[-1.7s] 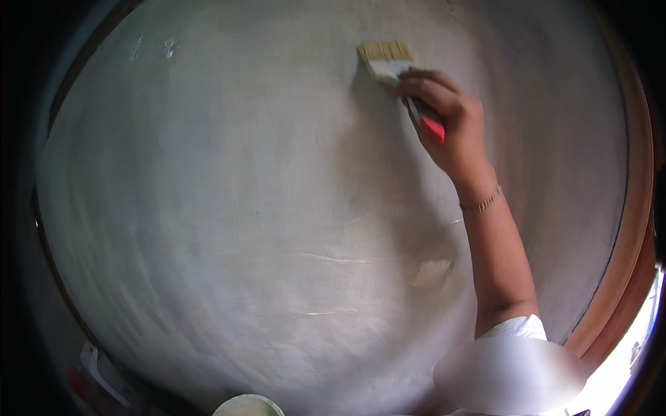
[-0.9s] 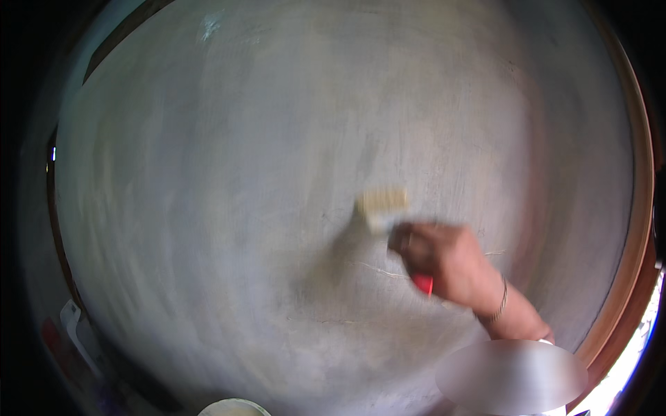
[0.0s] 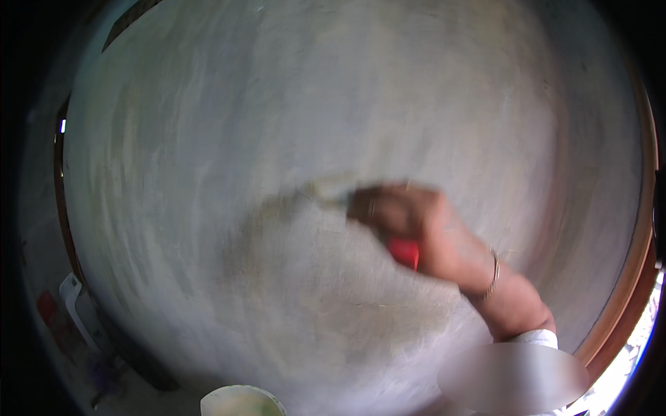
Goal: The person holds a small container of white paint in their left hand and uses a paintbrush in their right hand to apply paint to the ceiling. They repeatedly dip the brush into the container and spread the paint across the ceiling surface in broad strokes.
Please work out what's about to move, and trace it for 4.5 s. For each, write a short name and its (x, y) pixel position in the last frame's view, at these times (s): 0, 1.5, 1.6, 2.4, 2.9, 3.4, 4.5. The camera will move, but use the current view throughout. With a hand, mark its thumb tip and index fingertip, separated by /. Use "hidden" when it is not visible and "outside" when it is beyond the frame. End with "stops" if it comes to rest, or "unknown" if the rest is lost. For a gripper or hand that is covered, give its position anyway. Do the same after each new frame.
paintbrush with red-tipped handle: (354, 208) (273, 33) (262, 46) (218, 189) (239, 353) (212, 287) (231, 337)
green and white paint container: (243, 407) (215, 383) (216, 385) (210, 409) (212, 413) (209, 411) outside
right hand: (375, 224)/(362, 215) (274, 43)/(272, 34) (265, 61)/(261, 52) (224, 216)/(212, 208) (242, 363)/(239, 361) (212, 313)/(206, 304) (234, 341)/(230, 340)

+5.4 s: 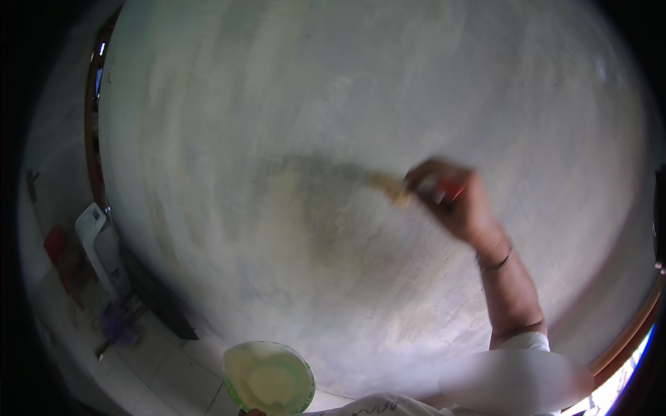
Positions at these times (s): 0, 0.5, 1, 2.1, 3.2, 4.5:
paintbrush with red-tipped handle: (412, 188) (345, 241) outside (329, 297) (363, 355) (330, 400)
green and white paint container: (268, 380) (272, 378) (261, 361) (274, 373) (289, 385) (314, 381)
left hand: (263, 412)/(263, 411) (271, 414)/(269, 411) (263, 406)/(258, 403) (269, 410)/(269, 409) (277, 415)/(270, 401) (286, 414)/(289, 396)
right hand: (417, 190)/(412, 182) (351, 229)/(343, 222) outside (331, 310)/(325, 303) (365, 362)/(364, 359) (331, 415)/(330, 404)

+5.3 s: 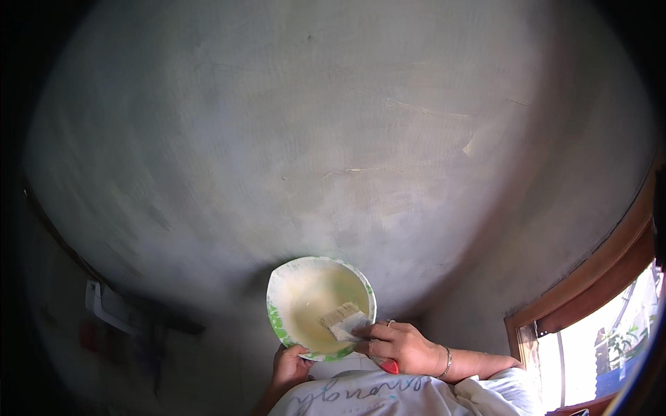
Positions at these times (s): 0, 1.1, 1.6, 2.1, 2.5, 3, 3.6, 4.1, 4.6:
paintbrush with red-tipped handle: (359, 333) (391, 269) (408, 246) (428, 211) (393, 245) (389, 241) (429, 145) (391, 221) (382, 247)
green and white paint container: (321, 308) (293, 311) (284, 319) (286, 323) (283, 320) (288, 321) (289, 321) (287, 317) (285, 316)
left hand: (303, 350)/(303, 332) (297, 351)/(286, 335) (292, 356)/(280, 345) (293, 359)/(279, 347) (291, 357)/(277, 345) (295, 358)/(280, 344) (296, 358)/(283, 344) (294, 354)/(281, 340) (292, 353)/(278, 338)
right hand: (370, 354)/(357, 347) (399, 284)/(390, 273) (415, 259)/(408, 249) (428, 230)/(426, 220) (401, 251)/(393, 245) (396, 259)/(389, 252) (420, 172)/(415, 162) (400, 227)/(393, 227) (387, 260)/(385, 257)

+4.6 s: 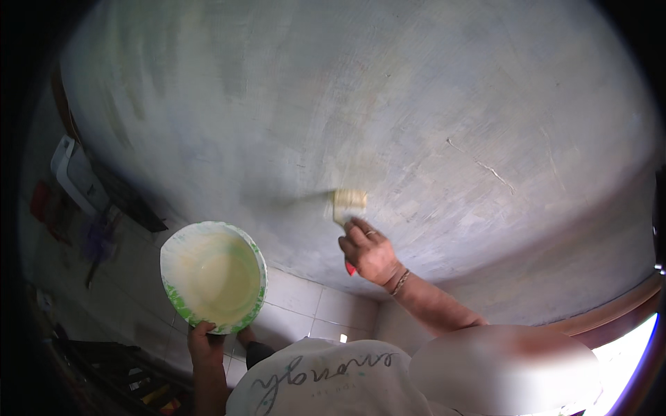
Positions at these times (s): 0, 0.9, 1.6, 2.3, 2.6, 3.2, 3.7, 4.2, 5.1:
paintbrush with red-tipped handle: (350, 226) (339, 240) (360, 221) (355, 240) (399, 158) (329, 244) (551, 38) (469, 145) (542, 174)
right hand: (350, 245)/(349, 240) (341, 247)/(338, 244) (368, 224)/(360, 221) (360, 257)/(358, 252) (408, 173)/(399, 166) (334, 249)/(333, 249) (529, 54)/(533, 43) (472, 168)/(476, 162) (534, 195)/(539, 191)

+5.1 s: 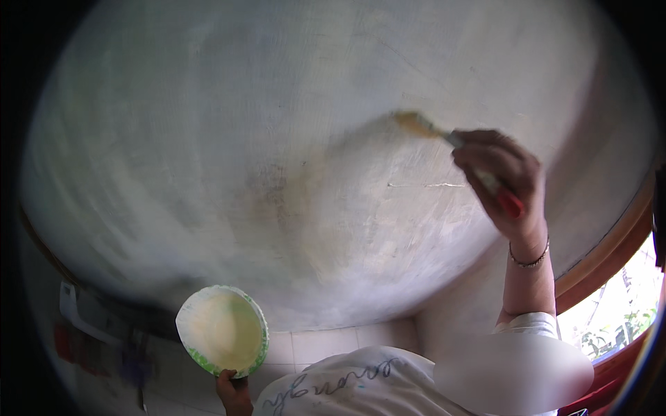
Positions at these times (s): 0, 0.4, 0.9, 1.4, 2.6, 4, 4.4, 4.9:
paintbrush with red-tipped handle: (458, 145) (380, 269) (359, 42) (346, 106) (310, 227) (329, 276) (320, 116) (312, 265)
right hand: (461, 168)/(459, 163) (386, 291)/(381, 282) (373, 80)/(363, 65) (370, 115)/(357, 104) (313, 253)/(312, 247) (336, 286)/(333, 285) (319, 146)/(309, 136) (317, 276)/(317, 272)

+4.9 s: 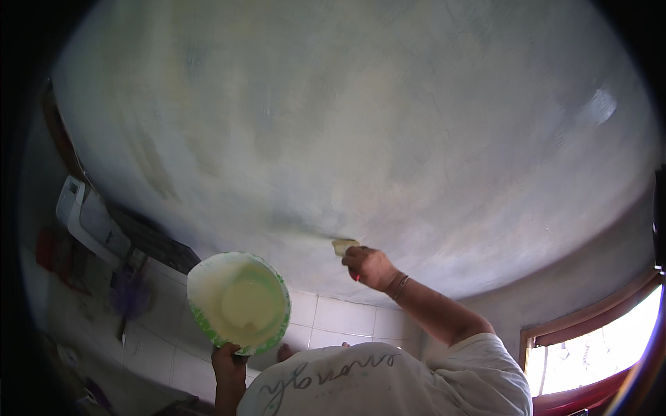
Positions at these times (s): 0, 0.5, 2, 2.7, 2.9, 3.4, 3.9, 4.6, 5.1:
paintbrush with red-tipped handle: (349, 255) (410, 100) (422, 154) (404, 84) (331, 239) (373, 271) (408, 346) (431, 350) (428, 357)
green and white paint container: (238, 303) (242, 302) (241, 300) (248, 295) (249, 295) (240, 295) (234, 281) (269, 260) (270, 266)
left hand: (236, 347)/(226, 326) (240, 347)/(232, 324) (239, 343)/(231, 323) (240, 336)/(235, 318) (241, 341)/(236, 321) (229, 334)/(226, 321) (224, 325)/(223, 323) (254, 318)/(255, 317) (249, 310)/(254, 311)
right hand: (351, 267)/(352, 264) (404, 133)/(397, 118) (424, 178)/(420, 169) (395, 119)/(386, 102) (337, 261)/(328, 253) (366, 275)/(372, 273) (403, 350)/(404, 352) (423, 351)/(425, 355) (422, 358)/(425, 361)

